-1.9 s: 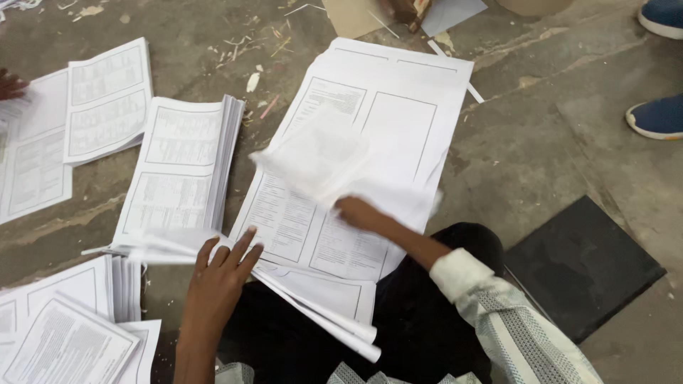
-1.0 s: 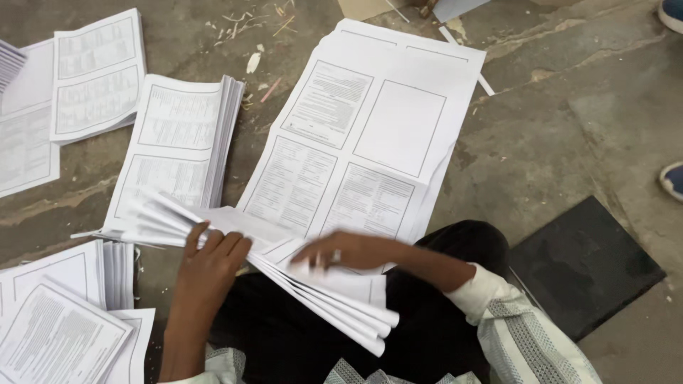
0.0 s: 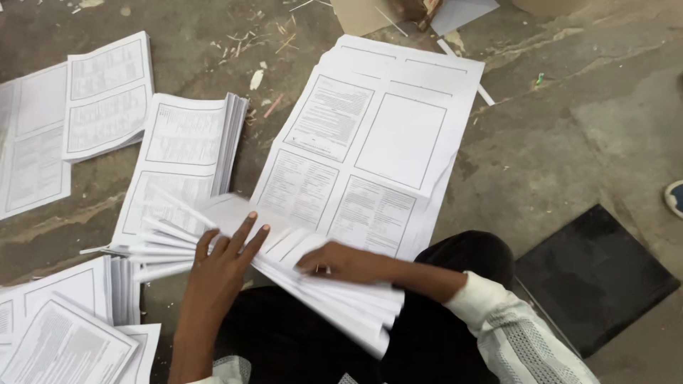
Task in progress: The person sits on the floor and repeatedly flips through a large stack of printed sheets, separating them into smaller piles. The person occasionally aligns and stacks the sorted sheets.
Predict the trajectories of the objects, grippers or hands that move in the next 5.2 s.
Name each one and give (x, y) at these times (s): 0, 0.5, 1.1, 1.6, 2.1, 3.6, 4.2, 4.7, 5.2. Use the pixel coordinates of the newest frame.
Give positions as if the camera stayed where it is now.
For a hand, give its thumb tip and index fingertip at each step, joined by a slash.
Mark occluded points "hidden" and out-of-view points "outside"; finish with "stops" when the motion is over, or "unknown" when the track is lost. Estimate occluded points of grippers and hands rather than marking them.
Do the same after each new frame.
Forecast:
fanned bundle of folded sheets: (269, 267) (268, 266) (270, 267) (269, 265) (266, 264) (266, 272) (257, 285) (261, 275) (269, 273)
printed paper sheet: hidden hidden hidden hidden hidden (300, 218) (320, 185) (279, 263) hidden
left hand: (228, 259)/(259, 225) (228, 261)/(257, 228) (232, 265)/(265, 225) (237, 261)/(256, 242) (242, 271)/(269, 222) (241, 265)/(269, 235) (239, 274)/(246, 275) (241, 261)/(262, 240) (241, 262)/(253, 258)
right hand: (316, 272)/(310, 269) (323, 246)/(323, 241) (321, 261)/(318, 251) (344, 212)/(342, 200) (306, 245)/(291, 237) (317, 270)/(318, 252) (364, 197)/(368, 186) (315, 285)/(307, 276) (333, 230)/(322, 222)

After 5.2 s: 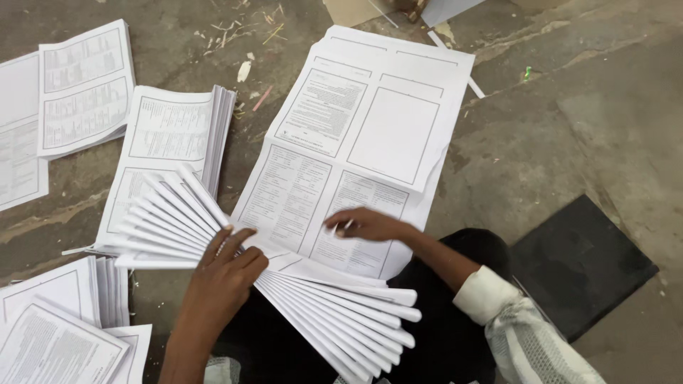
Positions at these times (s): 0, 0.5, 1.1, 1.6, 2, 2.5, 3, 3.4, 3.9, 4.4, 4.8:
left hand: (243, 270)/(256, 265) (243, 273)/(276, 239) (251, 266)/(279, 237) (253, 266)/(264, 259) (249, 259)/(267, 242) (253, 259)/(264, 252) (244, 262)/(253, 258) (246, 264)/(267, 254) (253, 267)/(264, 259) (248, 261)/(273, 229) (251, 275)/(264, 261)
right hand: (335, 232)/(322, 224) (330, 241)/(329, 230) (343, 222)/(337, 217) (361, 179)/(353, 169) (351, 177)/(354, 152) (341, 186)/(336, 181) (337, 213)/(322, 210) (367, 180)/(373, 156) (334, 205)/(327, 204) (326, 252)/(318, 256) (346, 197)/(338, 189)

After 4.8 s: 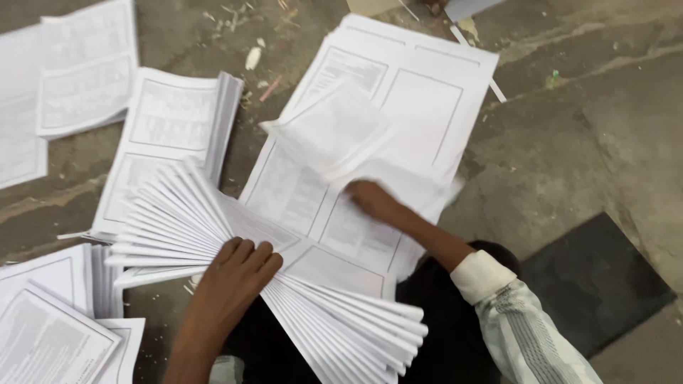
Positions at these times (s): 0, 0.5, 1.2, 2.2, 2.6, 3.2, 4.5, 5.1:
fanned bundle of folded sheets: (272, 279) (273, 280) (274, 276) (274, 310) (274, 308) (281, 280) stops
left hand: (254, 277)/(268, 264) (253, 272)/(264, 267) (261, 265)/(274, 252) (258, 309)/(268, 293) (258, 301)/(264, 295) (260, 271)/(276, 262) (266, 270)/(282, 258) (265, 260)/(292, 236)
right hand: (354, 199)/(346, 191) (372, 180)/(375, 162) (344, 220)/(345, 210) (318, 289)/(312, 241) (329, 271)/(318, 263) (353, 207)/(336, 205) (353, 210)/(347, 205) (346, 234)/(340, 228)

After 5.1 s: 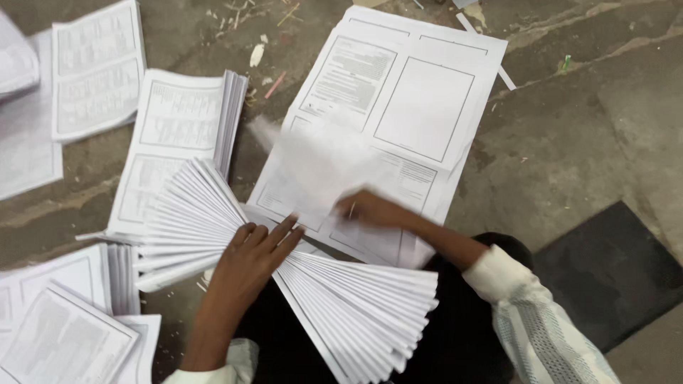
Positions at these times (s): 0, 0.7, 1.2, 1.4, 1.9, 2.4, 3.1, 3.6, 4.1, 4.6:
fanned bundle of folded sheets: (286, 269) (283, 272) (283, 280) (281, 279) (277, 277) (277, 273) (284, 267) (290, 264) (298, 273) (302, 287)
printed paper sheet: hidden (302, 195) (306, 182) (306, 182) (349, 106) (349, 142) (306, 241) hidden hidden hidden
left hand: (268, 254)/(295, 229) (264, 256)/(286, 231) (265, 267)/(274, 259) (263, 269)/(272, 260) (260, 275)/(267, 264) (262, 271)/(271, 260) (259, 251)/(294, 215) (269, 253)/(288, 238) (276, 267)/(290, 257) (281, 278)/(295, 270)
right hand: (350, 226)/(344, 220) (343, 264)/(337, 263) (364, 187)/(371, 161) (370, 172)/(370, 167) (367, 138)/(375, 101) (366, 178)/(381, 153) (361, 254)/(359, 258) (369, 181)/(367, 178) (398, 151)/(402, 149) (400, 171)/(400, 168)

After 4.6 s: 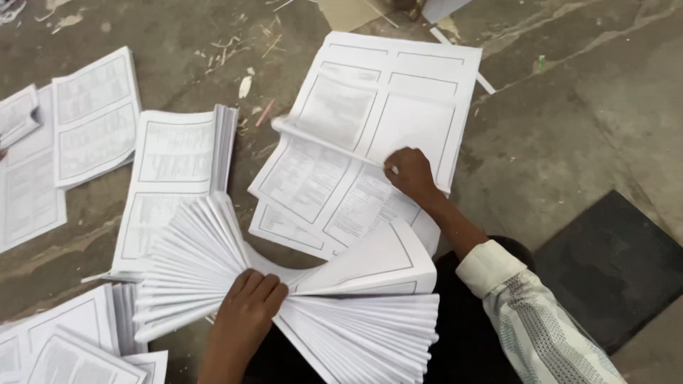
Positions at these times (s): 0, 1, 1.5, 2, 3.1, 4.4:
fanned bundle of folded sheets: (286, 293) (273, 282) (267, 281) (262, 288) (266, 283) (255, 277)
printed paper sheet: hidden (318, 212) (311, 209) (354, 130) (296, 251) hidden
left hand: (264, 286)/(277, 277) (260, 282)/(270, 270) (256, 280)/(267, 266) (251, 297)/(261, 282) (250, 283)/(263, 269) (238, 285)/(257, 261)
right hand: (383, 162)/(383, 160) (316, 280)/(314, 278) (339, 211)/(346, 181) (431, 64)/(431, 48) (338, 235)/(329, 240) (372, 132)/(373, 133)

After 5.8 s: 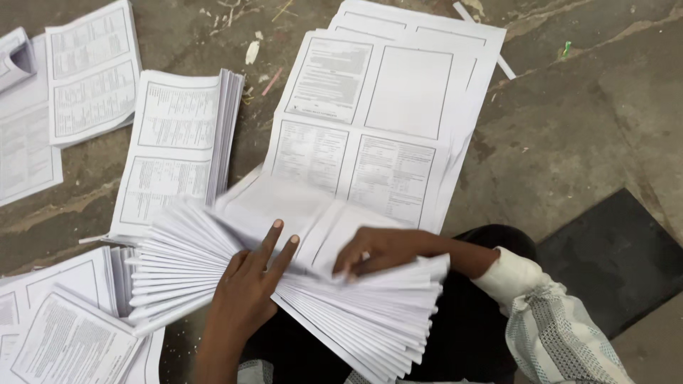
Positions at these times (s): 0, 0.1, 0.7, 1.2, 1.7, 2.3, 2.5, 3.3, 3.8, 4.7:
left hand: (258, 285)/(290, 243) (262, 285)/(284, 251) (257, 281)/(292, 245) (271, 284)/(277, 274) (268, 285)/(277, 276) (267, 282)/(276, 269) (269, 283)/(277, 275) (272, 282)/(281, 268) (262, 282)/(285, 251) (262, 291)/(270, 279)
right hand: (356, 273)/(346, 275) (362, 277)/(349, 280) (361, 266)/(362, 262) (379, 157)/(380, 139) (357, 173)/(355, 151) (348, 209)/(337, 202) (380, 153)/(383, 134) (374, 171)/(365, 161) (366, 157)/(368, 130) (331, 268)/(327, 266)

